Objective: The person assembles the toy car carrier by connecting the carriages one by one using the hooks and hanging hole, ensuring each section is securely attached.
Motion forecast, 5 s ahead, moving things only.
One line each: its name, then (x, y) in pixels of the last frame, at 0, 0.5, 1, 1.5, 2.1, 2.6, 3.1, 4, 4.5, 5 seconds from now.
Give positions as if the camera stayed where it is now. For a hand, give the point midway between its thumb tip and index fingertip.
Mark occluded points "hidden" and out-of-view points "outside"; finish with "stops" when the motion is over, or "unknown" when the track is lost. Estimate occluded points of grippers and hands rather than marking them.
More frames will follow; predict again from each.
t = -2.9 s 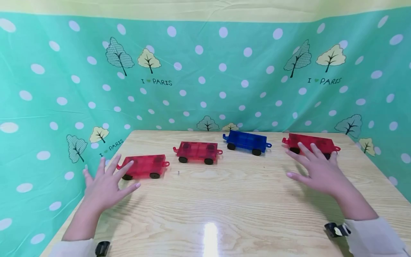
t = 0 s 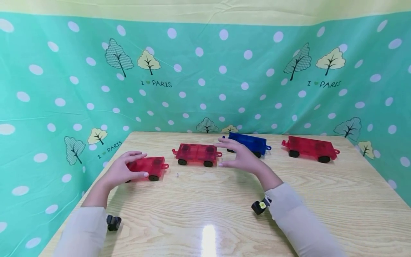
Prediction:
red toy carriage: (197, 153) (197, 153) (197, 153) (197, 153) (198, 154) (196, 158) (198, 161) (199, 165) stops
left hand: (142, 164) (146, 165) (147, 165) (149, 167) (149, 168) (148, 167) (147, 165) (152, 162) (153, 164) (153, 167)
right hand: (214, 156) (203, 156) (199, 155) (198, 155) (200, 154) (201, 158) (202, 161) (202, 165) unknown

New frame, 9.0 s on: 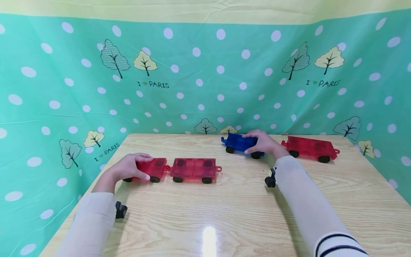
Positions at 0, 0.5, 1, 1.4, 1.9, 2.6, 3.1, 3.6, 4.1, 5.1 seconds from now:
blue toy carriage: (245, 144) (245, 145) (246, 147) (248, 151) (250, 154) (250, 161) (250, 165) (247, 168) stops
left hand: (148, 168) (148, 168) (148, 169) (148, 168) (148, 168) (148, 168) (147, 169) (146, 168) (150, 166) (164, 164)
right hand: (242, 145) (244, 146) (246, 149) (248, 153) (251, 156) (251, 163) (251, 167) (248, 171) (248, 171) unknown

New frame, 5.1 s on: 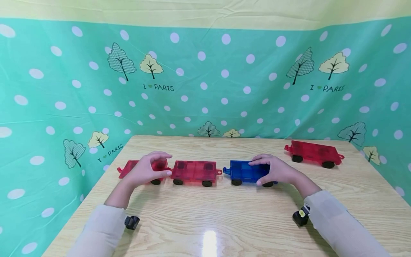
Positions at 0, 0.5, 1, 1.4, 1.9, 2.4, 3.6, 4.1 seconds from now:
left hand: (168, 166) (179, 165) (191, 168) (198, 174) (201, 174) stops

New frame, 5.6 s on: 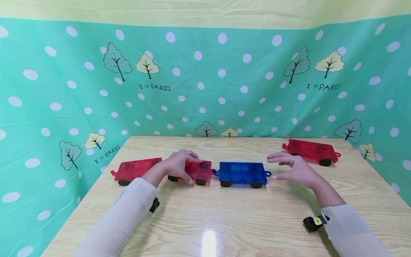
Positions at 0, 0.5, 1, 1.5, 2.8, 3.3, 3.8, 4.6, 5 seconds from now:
right hand: (268, 169) (280, 166) (290, 164) (301, 162) (311, 149) (307, 147) (307, 149) (305, 152) (307, 154)

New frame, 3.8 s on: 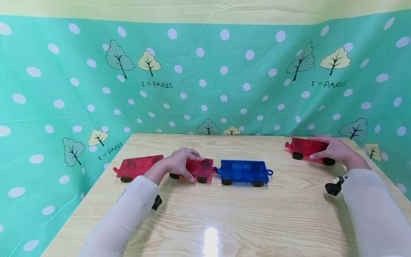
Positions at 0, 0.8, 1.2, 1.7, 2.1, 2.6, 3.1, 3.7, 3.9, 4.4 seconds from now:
red toy carriage: (314, 149) (315, 150) (316, 152) (314, 154) (313, 158) (314, 162) (312, 167) (309, 173) (308, 174) (305, 174)
right hand: (310, 148) (309, 150) (310, 153) (308, 155) (308, 159) (310, 164) (308, 169) (305, 175) (303, 176) (300, 177)

